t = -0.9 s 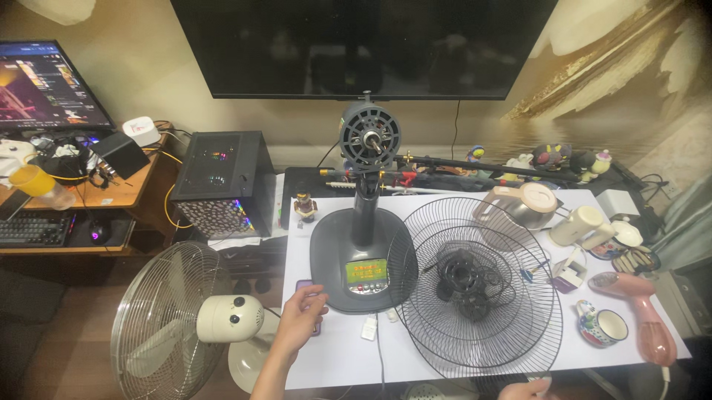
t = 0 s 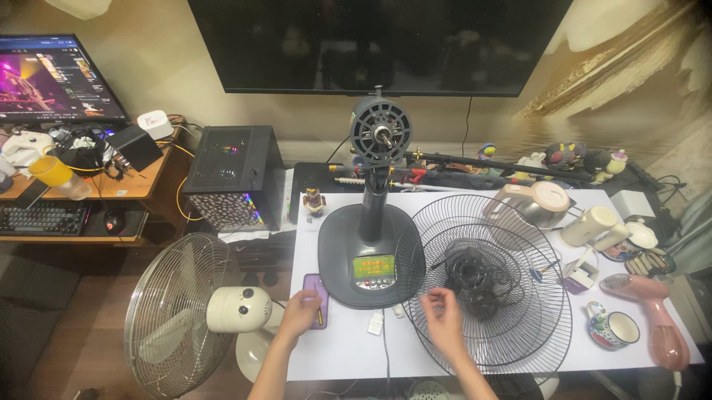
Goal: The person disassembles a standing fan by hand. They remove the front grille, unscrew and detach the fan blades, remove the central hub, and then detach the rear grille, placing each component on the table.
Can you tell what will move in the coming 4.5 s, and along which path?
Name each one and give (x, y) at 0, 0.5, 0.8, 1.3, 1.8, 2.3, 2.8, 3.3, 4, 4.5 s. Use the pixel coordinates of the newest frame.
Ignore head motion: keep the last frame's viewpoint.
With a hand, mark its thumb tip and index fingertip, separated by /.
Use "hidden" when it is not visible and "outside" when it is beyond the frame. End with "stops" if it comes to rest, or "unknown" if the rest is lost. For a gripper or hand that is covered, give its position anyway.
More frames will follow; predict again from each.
small yellow and black screwdriver: (319, 310) (319, 305) (319, 308) (315, 311) (314, 306) (312, 244) (393, 248) (408, 238) (429, 213) (436, 181)
left hand: (319, 299)/(317, 295) (322, 317)/(324, 303) (320, 324)/(322, 306) (320, 320)/(318, 306) (324, 312)/(317, 306) (328, 251)/(310, 237) (397, 265)/(395, 239) (406, 273)/(404, 238) (386, 170)/(367, 106) (388, 162)/(382, 105)
right hand: (422, 297)/(430, 290) (407, 317)/(414, 306) (422, 296)/(429, 281) (428, 277)/(435, 265) (448, 280)/(455, 271) (459, 281)/(466, 273) (415, 253)/(406, 244) (407, 245)/(404, 238) (424, 212)/(417, 210) (429, 177)/(433, 174)

